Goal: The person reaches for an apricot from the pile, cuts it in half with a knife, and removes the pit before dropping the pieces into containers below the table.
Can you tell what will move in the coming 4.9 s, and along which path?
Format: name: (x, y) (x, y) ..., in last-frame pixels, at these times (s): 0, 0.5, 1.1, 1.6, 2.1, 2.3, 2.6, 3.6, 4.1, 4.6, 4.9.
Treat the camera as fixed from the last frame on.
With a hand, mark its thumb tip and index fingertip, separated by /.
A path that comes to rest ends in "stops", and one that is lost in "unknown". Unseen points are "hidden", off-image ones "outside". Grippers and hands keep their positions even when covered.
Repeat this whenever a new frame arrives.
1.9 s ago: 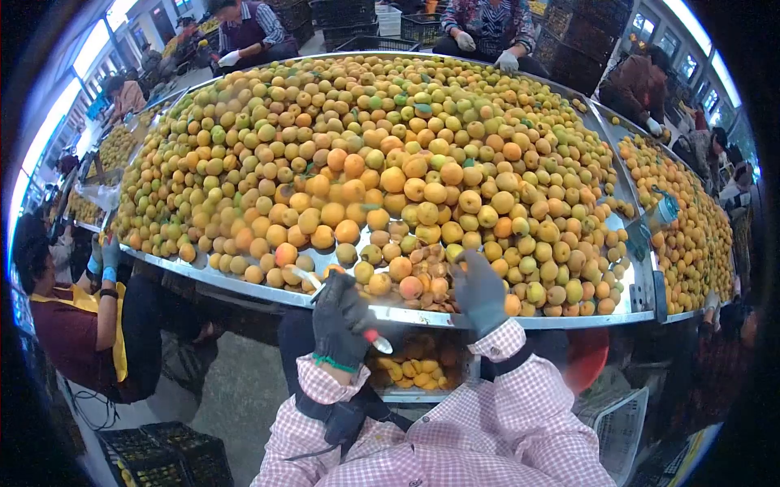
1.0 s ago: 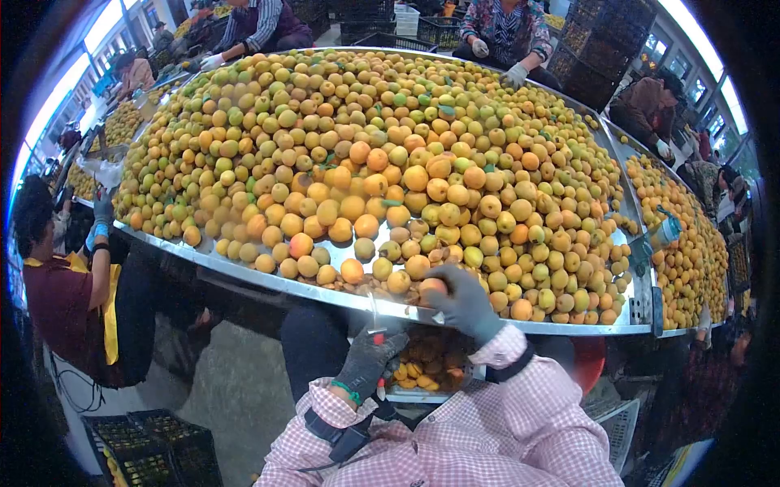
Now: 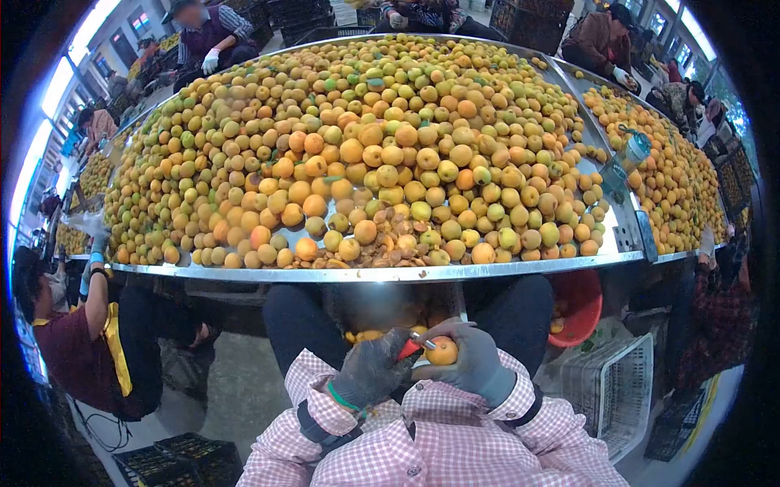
red-handled curved knife: (416, 343) (423, 356) (423, 375) (424, 333) (403, 321) (409, 346) (421, 357) (429, 340) (427, 327) (417, 319) (417, 320)
red-blushed apricot: (441, 351) (440, 360) (436, 376) (443, 339) (468, 312) (470, 327) (466, 341) (460, 330) (450, 308) (438, 306) (435, 302)
left hand: (418, 360)/(406, 334) (414, 374)/(408, 349) (412, 391)/(410, 364) (433, 368)/(424, 319) (414, 353)/(399, 297) (417, 365)/(410, 331) (422, 373)/(414, 343) (430, 362)/(422, 335) (438, 350)/(425, 329) (416, 340)/(403, 312) (421, 339)/(409, 311)
right hand: (417, 372)/(427, 337) (416, 379)/(429, 347) (413, 397)/(421, 368) (426, 365)/(428, 329) (453, 332)/(456, 297) (449, 353)/(452, 310) (443, 373)/(452, 325) (438, 361)/(436, 309) (454, 325)/(438, 287) (438, 315)/(430, 285) (425, 324)/(425, 288)

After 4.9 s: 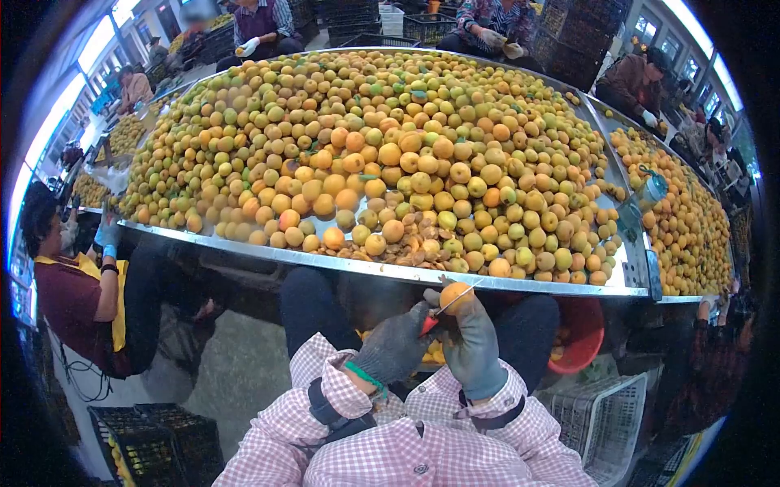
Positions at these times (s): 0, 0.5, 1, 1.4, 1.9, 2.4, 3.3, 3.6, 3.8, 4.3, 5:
red-handled curved knife: (435, 315) (433, 317) (429, 321) (431, 325) (431, 350) (435, 371) (370, 294) (396, 308) (368, 296) (361, 282) (386, 293)
red-blushed apricot: (457, 297) (460, 293) (453, 302) (442, 330) (444, 351) (445, 361) (450, 343) (434, 326) (444, 349) (428, 375) (429, 378)
left hand: (436, 334)/(428, 306) (430, 333)/(424, 306) (425, 340)/(417, 318) (440, 351)/(434, 306) (448, 380)/(455, 335) (430, 381)/(462, 343) (412, 342)/(411, 306) (425, 326)/(432, 305) (406, 318)/(412, 300) (390, 293)/(392, 310) (428, 327)/(430, 313)
right hand: (445, 316)/(447, 285) (467, 299)/(448, 288) (455, 305)/(459, 290) (461, 309)/(435, 313) (438, 339)/(434, 333) (421, 361)/(429, 346) (456, 312)/(433, 324) (432, 331)/(426, 317) (441, 350)/(426, 345) (417, 366)/(409, 367) (427, 360)/(411, 359)

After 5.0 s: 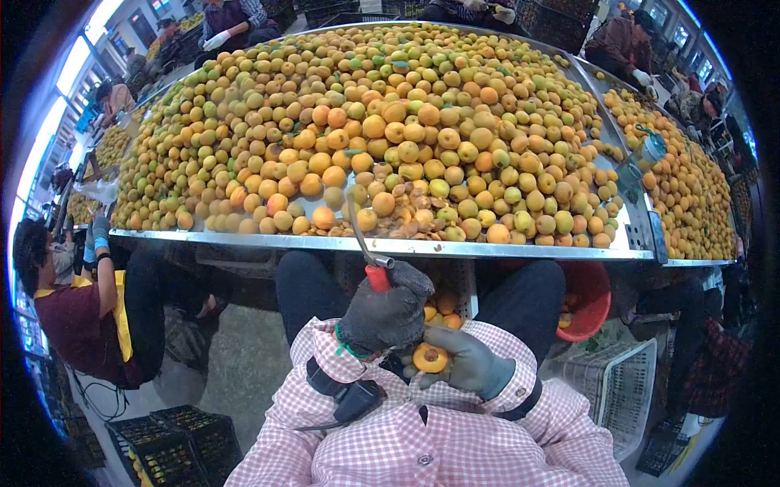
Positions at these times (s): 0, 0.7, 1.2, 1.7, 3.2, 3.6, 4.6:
red-handled curved knife: (374, 268) (350, 267) (374, 309) (356, 287) (322, 285) (315, 279) (312, 278)
red-blushed apricot: (430, 357) (424, 341) (441, 350) (418, 338) (437, 260) (427, 307) hidden
left hand: (422, 302)/(423, 286) (369, 268)/(393, 262) (421, 326)/(421, 315) (396, 296)/(399, 299) (327, 277)/(341, 284) (319, 272)/(335, 277) (321, 274)/(333, 280)
right hand: (426, 337)/(409, 337) (423, 339)/(411, 322) (421, 359)/(417, 329) (406, 346)/(408, 324) (437, 237)/(425, 233) (420, 282)/(410, 287) (423, 263)/(418, 246)

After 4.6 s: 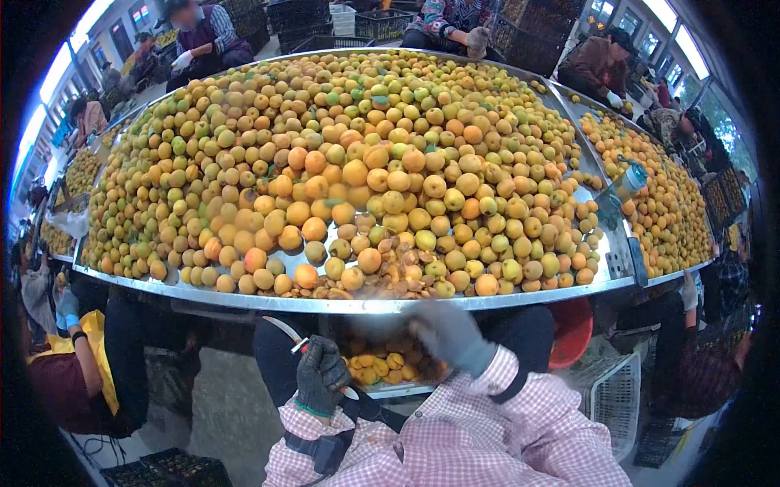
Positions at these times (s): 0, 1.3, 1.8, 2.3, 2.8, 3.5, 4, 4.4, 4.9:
red-handled curved knife: (305, 348) (324, 345) (333, 341) (335, 345) (339, 347) (346, 343) (346, 344) (346, 347) (345, 350)
small orange apricot: (463, 233) (461, 224) (467, 243) hidden hidden (420, 237) hidden hidden hidden
pale orange apricot: (369, 261) (369, 261) (369, 261) (369, 261) (369, 261) (369, 261) (362, 265) (451, 209) hidden
left hand: (314, 343)/(327, 350) (344, 340)/(350, 346) (352, 340)/(357, 344) (358, 344)/(361, 348) (361, 344)/(364, 353) (366, 347)/(368, 352) (365, 347)/(368, 352) (365, 349)/(369, 352) (364, 358)/(366, 357)
right hand: (417, 326)/(411, 310) (461, 240)/(460, 213) (448, 290)/(437, 274) (435, 244)/(419, 230) (468, 229)/(462, 204) (418, 248)/(421, 221) (373, 267)/(359, 245) (432, 224)/(436, 192) (341, 287)/(330, 268)

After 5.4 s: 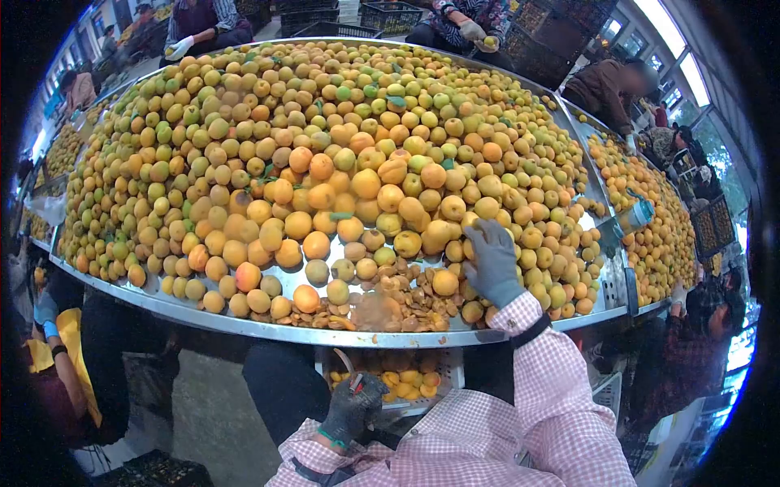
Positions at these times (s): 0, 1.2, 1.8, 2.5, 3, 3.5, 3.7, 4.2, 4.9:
red-handled curved knife: (355, 382) (450, 396) (441, 410) (413, 413) (410, 419) (402, 416) (406, 418) (416, 432) (433, 437)
yellow apricot: hidden (486, 395) (468, 408) (434, 433) (429, 426) (423, 421) (428, 433) (454, 441) (453, 440)
left hand: (378, 386)/(380, 388) (461, 420)/(452, 402) (458, 437)/(433, 415) (406, 422)/(410, 420) (406, 430)/(401, 415) (396, 430)/(390, 420) (421, 447)/(398, 424) (429, 449)/(405, 425) (418, 446)/(416, 431)
right hand: (466, 262)/(463, 235) (494, 398)/(474, 379) (452, 423)/(450, 407) (420, 455)/(412, 432) (423, 440)/(402, 425) (410, 425)/(415, 409) (414, 445)/(416, 422) (435, 464)/(445, 425) (434, 458)/(440, 426)

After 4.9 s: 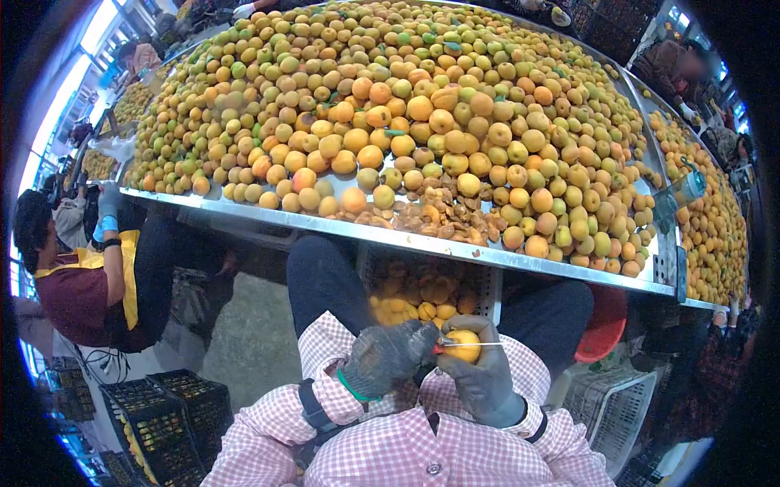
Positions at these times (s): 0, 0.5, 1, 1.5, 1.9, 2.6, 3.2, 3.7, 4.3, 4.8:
red-handled curved knife: (444, 347) (446, 326) (439, 314) (449, 336) (450, 330) (454, 321) (452, 303) (427, 307) (416, 310) (435, 331)
yellow apricot: (461, 347) (465, 334) (501, 320) (495, 326) (487, 324) (491, 298) (479, 288) (470, 296) (467, 294) (459, 328)
left hand: (426, 355)/(427, 333) (443, 354)/(430, 328) (454, 336)/(446, 289) (427, 341)/(439, 316) (442, 334)/(443, 316) (474, 337)/(465, 303) (455, 318)/(442, 292) (438, 322)/(425, 301) (438, 319)/(430, 281) (457, 361)/(459, 300)
right hand: (436, 361)/(451, 329) (448, 356)/(453, 321) (488, 341)/(492, 294) (475, 346)/(489, 301) (457, 343)/(481, 300) (472, 326)/(474, 279) (477, 301)/(468, 277) (467, 305)/(456, 285) (455, 308)/(468, 279) (471, 296)/(439, 314)

